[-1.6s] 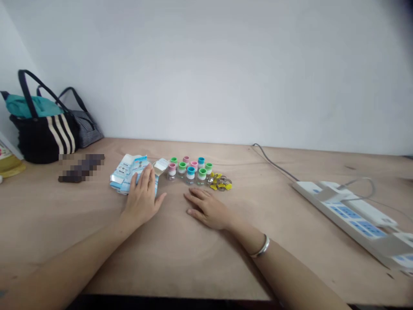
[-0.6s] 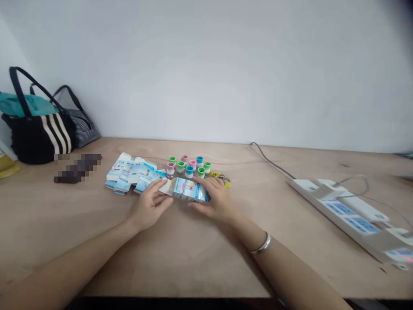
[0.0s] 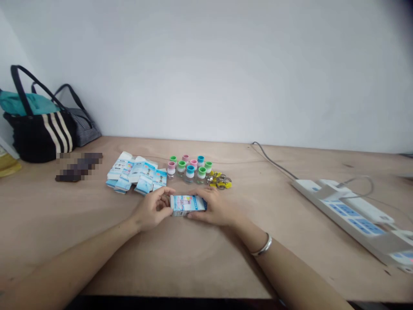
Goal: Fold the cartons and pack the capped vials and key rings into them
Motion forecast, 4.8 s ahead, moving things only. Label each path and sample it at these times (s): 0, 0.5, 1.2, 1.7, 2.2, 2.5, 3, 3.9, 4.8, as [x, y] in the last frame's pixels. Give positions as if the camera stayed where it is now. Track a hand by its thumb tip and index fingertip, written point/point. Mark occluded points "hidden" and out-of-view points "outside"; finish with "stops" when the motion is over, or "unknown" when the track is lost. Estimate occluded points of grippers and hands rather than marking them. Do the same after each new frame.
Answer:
blue and white carton: [188, 204] [189, 204] [203, 173] [238, 166] [234, 168] stops
blue and white carton: [159, 179] [159, 179] [159, 179] [156, 183] [178, 193] [184, 201] [186, 203] [189, 198] [249, 174]
blue and white carton: hidden hidden hidden hidden [149, 178] [145, 189] [145, 189] [145, 189] [154, 189]
left hand: [171, 206]/[176, 194] [176, 206]/[178, 191] [166, 201]/[174, 182] [152, 193]/[167, 190] [159, 184]/[160, 180] [167, 196]/[167, 184] [169, 207]/[174, 195] [178, 210]/[173, 181] [158, 198]/[161, 183]
right hand: [189, 216]/[186, 196] [188, 216]/[185, 196] [200, 183]/[206, 176] [232, 169]/[247, 166] [183, 217]/[186, 181] [186, 218]/[183, 187] [186, 215]/[183, 194] [190, 211]/[191, 175] [240, 177]/[253, 176]

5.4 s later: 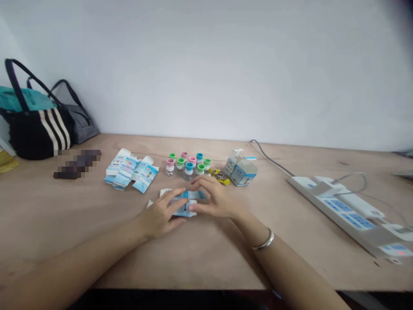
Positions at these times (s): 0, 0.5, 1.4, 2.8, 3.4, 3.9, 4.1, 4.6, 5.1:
blue and white carton: [181, 204] [183, 195] [184, 200] [212, 201] [242, 172] [242, 176] stops
blue and white carton: [145, 175] [145, 175] [145, 175] [145, 175] [143, 173] [168, 185] [178, 197] [184, 200] [184, 201]
left hand: [181, 213]/[188, 200] [168, 199]/[169, 184] [164, 194]/[164, 185] [154, 193]/[160, 176] [140, 177]/[146, 176] [149, 184]/[152, 181] [160, 187]/[160, 180] [164, 201]/[170, 193] [168, 204]/[171, 198]
right hand: [190, 207]/[194, 191] [188, 206]/[188, 187] [186, 209]/[184, 191] [213, 201]/[214, 189] [234, 179]/[251, 171] [190, 207]/[194, 171] [184, 219]/[183, 177] [185, 211]/[183, 191] [182, 211]/[183, 193]

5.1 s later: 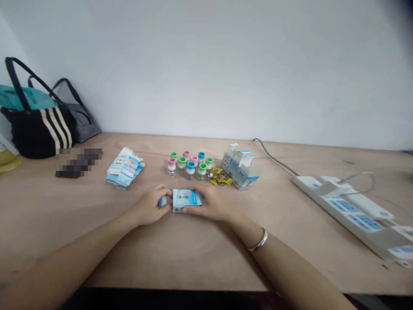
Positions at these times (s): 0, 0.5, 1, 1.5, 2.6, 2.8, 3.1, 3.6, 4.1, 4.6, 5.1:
blue and white carton: [186, 201] [186, 202] [185, 203] [185, 204] [241, 190] [244, 187] [248, 182] [252, 181] stops
blue and white carton: hidden hidden hidden [127, 164] [127, 164] [127, 162] [128, 163] [167, 169] [182, 202] [185, 205] [186, 200]
left hand: [169, 203]/[172, 197] [165, 203]/[168, 197] [166, 204]/[169, 196] [171, 200]/[170, 192] [142, 185]/[147, 170] [134, 182]/[139, 166] [129, 177]/[136, 165] [149, 175]/[153, 169] [171, 188]/[171, 183] [170, 208]/[177, 194] [172, 203]/[173, 199]
right hand: [184, 210]/[185, 193] [184, 212]/[183, 192] [184, 214]/[181, 193] [183, 215]/[181, 194] [241, 188]/[245, 180] unknown

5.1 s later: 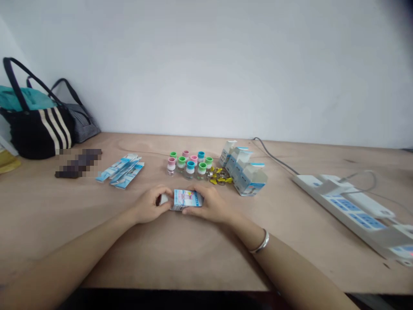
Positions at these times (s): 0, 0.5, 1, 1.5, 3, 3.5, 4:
blue and white carton: [186, 200] [185, 201] [184, 202] [160, 178] [161, 156] stops
blue and white carton: hidden hidden hidden [113, 170] [123, 165] [148, 181] [184, 203]
left hand: [171, 202]/[173, 199] [171, 200]/[173, 189] [177, 212]/[180, 187] [158, 191]/[157, 177] [130, 168]/[120, 168] unknown
right hand: [184, 211]/[186, 194] [183, 212]/[184, 194] [182, 213]/[180, 193] [188, 201]/[191, 178] [188, 205]/[188, 189] [188, 205]/[187, 190] [188, 216]/[189, 173]

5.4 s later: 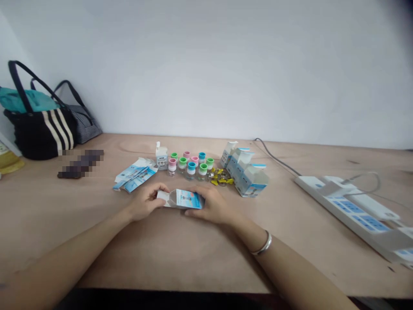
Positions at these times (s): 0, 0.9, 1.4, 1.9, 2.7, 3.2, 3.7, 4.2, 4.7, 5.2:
blue and white carton: [184, 199] [183, 204] [169, 189] [152, 171] [158, 167] stops
blue and white carton: hidden hidden hidden [125, 168] [133, 162] [183, 187] [183, 203] [168, 204] [174, 204] [174, 205]
blue and white carton: hidden hidden hidden hidden hidden hidden hidden [194, 206] [236, 211] [246, 210]
left hand: [166, 198]/[170, 193] [173, 203]/[174, 190] [161, 200]/[166, 186] [155, 182]/[152, 174] [133, 171]/[136, 168] [160, 203]/[166, 204] [172, 209]/[180, 207] [170, 214]/[167, 200] [174, 220]/[178, 195] [173, 217]/[177, 189]
right hand: [186, 213]/[182, 191] [182, 218]/[181, 193] [184, 202]/[190, 177] [188, 201]/[188, 184] [187, 205]/[186, 193] [216, 174]/[205, 170] [188, 219]/[181, 197] [204, 208]/[192, 188] [210, 211]/[211, 194] [181, 221]/[178, 191]

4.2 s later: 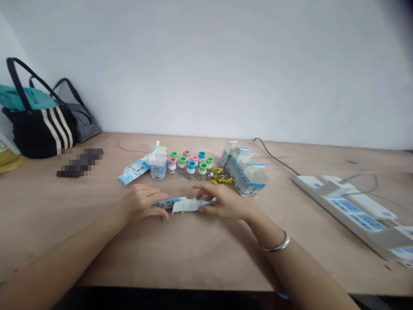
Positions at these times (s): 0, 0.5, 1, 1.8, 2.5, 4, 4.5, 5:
blue and white carton: [168, 203] [173, 203] [174, 204] [183, 192] [184, 202] [184, 204] [154, 177] [153, 171]
blue and white carton: [194, 205] [235, 210] [245, 209] [245, 209] [245, 209] [245, 209] [245, 209] hidden
left hand: [169, 212]/[167, 199] [173, 219]/[177, 194] [173, 216]/[176, 189] [171, 205]/[174, 184] [160, 210]/[170, 196] [177, 212]/[178, 191] [150, 191]/[152, 178] [153, 182]/[145, 169]
right hand: [204, 207]/[191, 187] [209, 210]/[210, 193] [180, 220]/[178, 190] [185, 202]/[184, 193] [187, 216]/[182, 193] [182, 219]/[178, 194] [195, 196]/[199, 190] unknown

